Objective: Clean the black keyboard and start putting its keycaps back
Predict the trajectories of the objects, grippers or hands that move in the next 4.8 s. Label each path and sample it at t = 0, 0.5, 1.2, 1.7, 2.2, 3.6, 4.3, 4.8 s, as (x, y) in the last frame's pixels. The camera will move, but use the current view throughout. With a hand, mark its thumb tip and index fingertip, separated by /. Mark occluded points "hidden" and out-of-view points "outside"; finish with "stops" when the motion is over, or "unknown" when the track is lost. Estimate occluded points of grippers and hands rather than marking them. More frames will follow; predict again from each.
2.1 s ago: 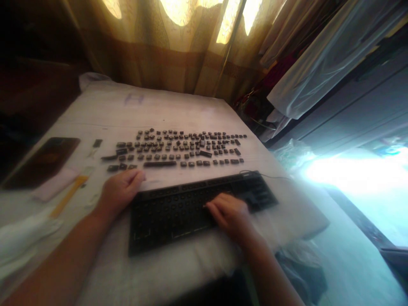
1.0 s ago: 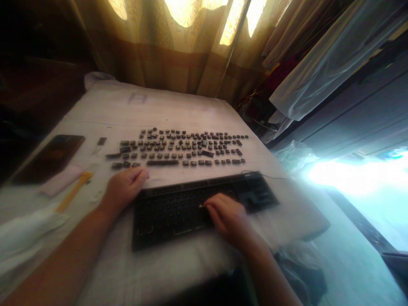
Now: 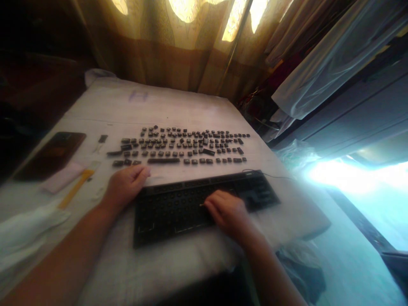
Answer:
thin wooden cotton swab: (203, 205) (204, 204) (194, 208) (194, 209) (192, 208) (191, 203) (190, 208) (189, 208)
left hand: (147, 170)/(145, 179) (147, 170)/(146, 176) (190, 210)/(189, 206) (190, 207)/(187, 211) (189, 206)/(188, 210) (189, 206)/(185, 197) (146, 169)/(148, 168) (145, 170)/(149, 167)
right hand: (207, 201)/(207, 208) (211, 201)/(209, 207) (201, 203)/(198, 214) (201, 203)/(198, 215) (199, 203)/(195, 216) (199, 201)/(196, 208) (195, 205)/(193, 212) (195, 205)/(194, 214)

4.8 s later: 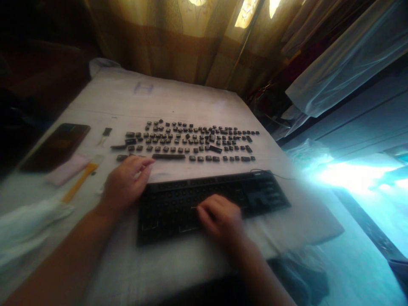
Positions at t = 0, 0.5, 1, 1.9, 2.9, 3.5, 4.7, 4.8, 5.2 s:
thin wooden cotton swab: (194, 207) (195, 208) (194, 207) (187, 208) (185, 210) (186, 209) (179, 210) stops
right hand: (200, 205)/(199, 214) (198, 205)/(199, 215) (199, 206)/(196, 211) (195, 208)/(190, 213) (189, 206)/(196, 217) (192, 208)/(189, 212) (186, 209)/(183, 216) (185, 209)/(184, 217) (180, 208)/(188, 218)

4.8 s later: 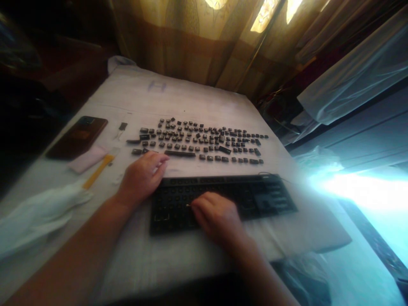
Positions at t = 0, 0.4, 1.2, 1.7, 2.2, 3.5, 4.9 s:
thin wooden cotton swab: (189, 205) (188, 206) (191, 203) (196, 198) (198, 197) (188, 235) (194, 204)
left hand: (164, 164)/(167, 160) (164, 164)/(168, 160) (169, 167)/(170, 162) (193, 199)/(189, 197) (192, 196)/(189, 199) (185, 233)/(172, 250) (156, 151)/(157, 164)
right hand: (195, 204)/(194, 211) (191, 203)/(197, 213) (198, 202)/(197, 210) (204, 198)/(201, 206) (205, 197)/(203, 207) (196, 233)/(192, 244) (201, 203)/(196, 209)

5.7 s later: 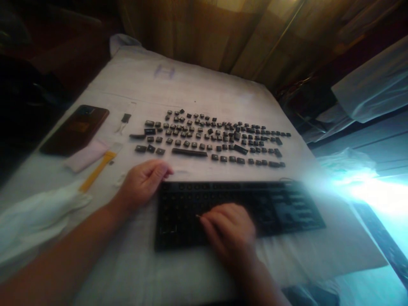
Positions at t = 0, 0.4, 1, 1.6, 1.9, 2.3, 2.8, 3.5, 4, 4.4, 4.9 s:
thin wooden cotton swab: (199, 217) (202, 216) (191, 217) (191, 217) (190, 217) (190, 217) (182, 219) stops
right hand: (205, 215)/(204, 222) (210, 215)/(208, 222) (197, 216)/(195, 221) (197, 215)/(195, 221) (196, 214)/(196, 224) (196, 215)/(197, 225) (190, 217)/(189, 223) (187, 217)/(183, 220) (188, 216)/(182, 219) (184, 216)/(185, 223) (187, 217)/(186, 223)

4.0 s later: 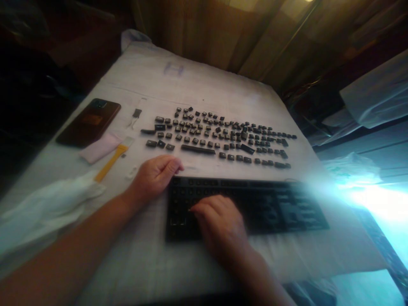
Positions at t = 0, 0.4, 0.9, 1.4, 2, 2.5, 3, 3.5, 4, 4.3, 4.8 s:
thin wooden cotton swab: (190, 210) (191, 211) (191, 211) (186, 211) (178, 211) (177, 212) (178, 212) (183, 219) (180, 223) stops
left hand: (179, 161)/(181, 171) (179, 161)/(181, 171) (179, 161)/(181, 172) (179, 161)/(181, 172) (180, 161)/(181, 172) (180, 161)/(181, 173) (180, 161)/(181, 173) (179, 162)/(181, 172) (179, 162)/(181, 172) (179, 163)/(181, 172) (176, 174)/(173, 179)
right hand: (198, 209)/(192, 212) (194, 209)/(195, 216) (198, 210)/(196, 216) (193, 211)/(190, 216) (184, 210)/(182, 215) (180, 207)/(187, 220) (182, 208)/(183, 216) (190, 219)/(188, 224) (185, 224)/(184, 229) (182, 219)/(186, 232) (185, 217)/(184, 228)

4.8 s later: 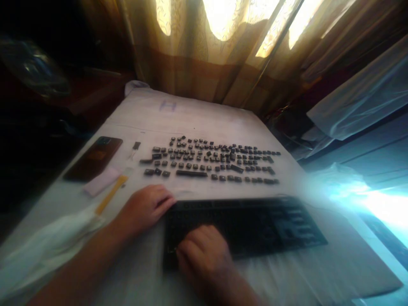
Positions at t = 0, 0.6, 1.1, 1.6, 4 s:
thin wooden cotton swab: (176, 249) (173, 239) (192, 234) (190, 237) hidden
left hand: (173, 200)/(170, 205) (171, 190)/(170, 192) (170, 189)/(170, 193) (171, 190)/(169, 194) (177, 242)/(194, 234)
right hand: (182, 244)/(182, 256) (176, 231)/(182, 243) (200, 231)/(197, 240) (196, 235)/(193, 241) (199, 235)/(195, 240)

